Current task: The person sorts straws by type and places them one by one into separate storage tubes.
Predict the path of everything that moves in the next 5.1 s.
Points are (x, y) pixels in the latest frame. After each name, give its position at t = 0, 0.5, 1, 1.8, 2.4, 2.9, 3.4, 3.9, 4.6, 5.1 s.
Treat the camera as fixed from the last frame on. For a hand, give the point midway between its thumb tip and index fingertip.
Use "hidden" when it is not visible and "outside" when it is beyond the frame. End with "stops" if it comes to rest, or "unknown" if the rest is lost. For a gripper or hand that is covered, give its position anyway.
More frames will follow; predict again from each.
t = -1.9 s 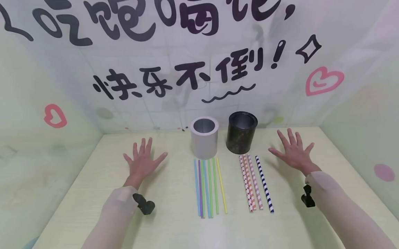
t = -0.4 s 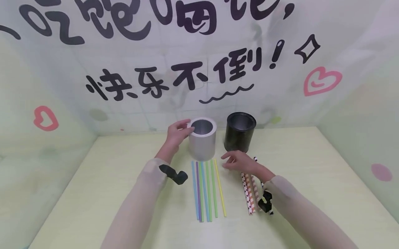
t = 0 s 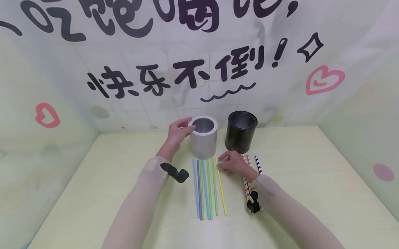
yellow plastic straw: (221, 187) (222, 187) (224, 186) (227, 176) (221, 132) (213, 103) (202, 103) (200, 114) (196, 119) (195, 120)
right hand: (213, 162) (211, 163) (212, 164) (213, 152) (211, 109) (204, 78) (196, 82) (194, 104) (190, 117) (189, 117)

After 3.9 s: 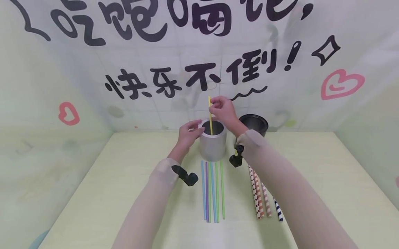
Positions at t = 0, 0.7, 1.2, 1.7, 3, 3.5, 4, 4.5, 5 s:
right hand: (204, 106) (200, 119) (199, 119) (203, 117) (216, 138) (219, 152) (215, 164) stops

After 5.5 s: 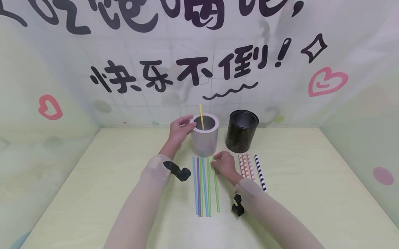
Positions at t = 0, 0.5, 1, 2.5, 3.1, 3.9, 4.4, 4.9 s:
green plastic straw: (216, 184) (217, 184) (218, 176) (217, 110) (209, 98) (207, 118) stops
right hand: (207, 162) (208, 162) (210, 152) (210, 85) (204, 75) (201, 110) stops

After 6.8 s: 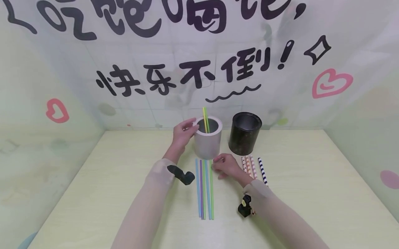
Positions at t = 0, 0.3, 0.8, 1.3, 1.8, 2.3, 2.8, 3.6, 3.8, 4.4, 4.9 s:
green plastic straw: (212, 190) (212, 190) (212, 189) (213, 189) (216, 191) (217, 190) (219, 188) (222, 153) (223, 134) (217, 102) (219, 101)
right hand: (207, 164) (206, 164) (206, 165) (207, 166) (207, 166) (207, 166) (206, 162) (219, 127) (220, 108) (216, 80) (216, 80)

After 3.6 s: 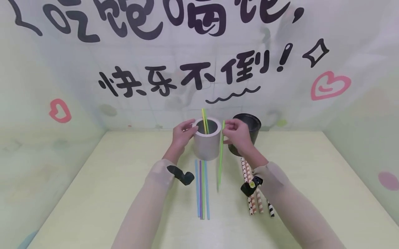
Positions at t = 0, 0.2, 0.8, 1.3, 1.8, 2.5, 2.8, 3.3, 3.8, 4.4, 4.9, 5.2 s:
green plastic straw: (221, 154) (222, 134) (217, 103) (218, 102) (214, 114) (209, 121) stops
right hand: (218, 128) (220, 110) (216, 81) (216, 81) (209, 101) (204, 115) (203, 115) (203, 115) (203, 127) (204, 147) (201, 159) (202, 162)

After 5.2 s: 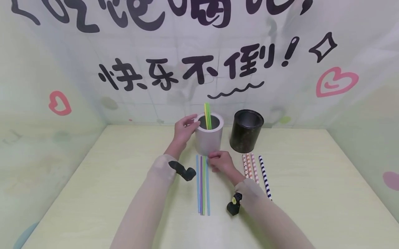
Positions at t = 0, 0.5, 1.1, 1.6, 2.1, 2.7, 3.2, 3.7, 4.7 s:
light blue plastic straw: (208, 186) (208, 186) (209, 187) (210, 188) (210, 188) (214, 172) (218, 155) (220, 120) (216, 100)
right hand: (203, 159) (202, 159) (203, 160) (202, 161) (203, 159) (208, 142) (213, 125) (216, 94) (212, 76)

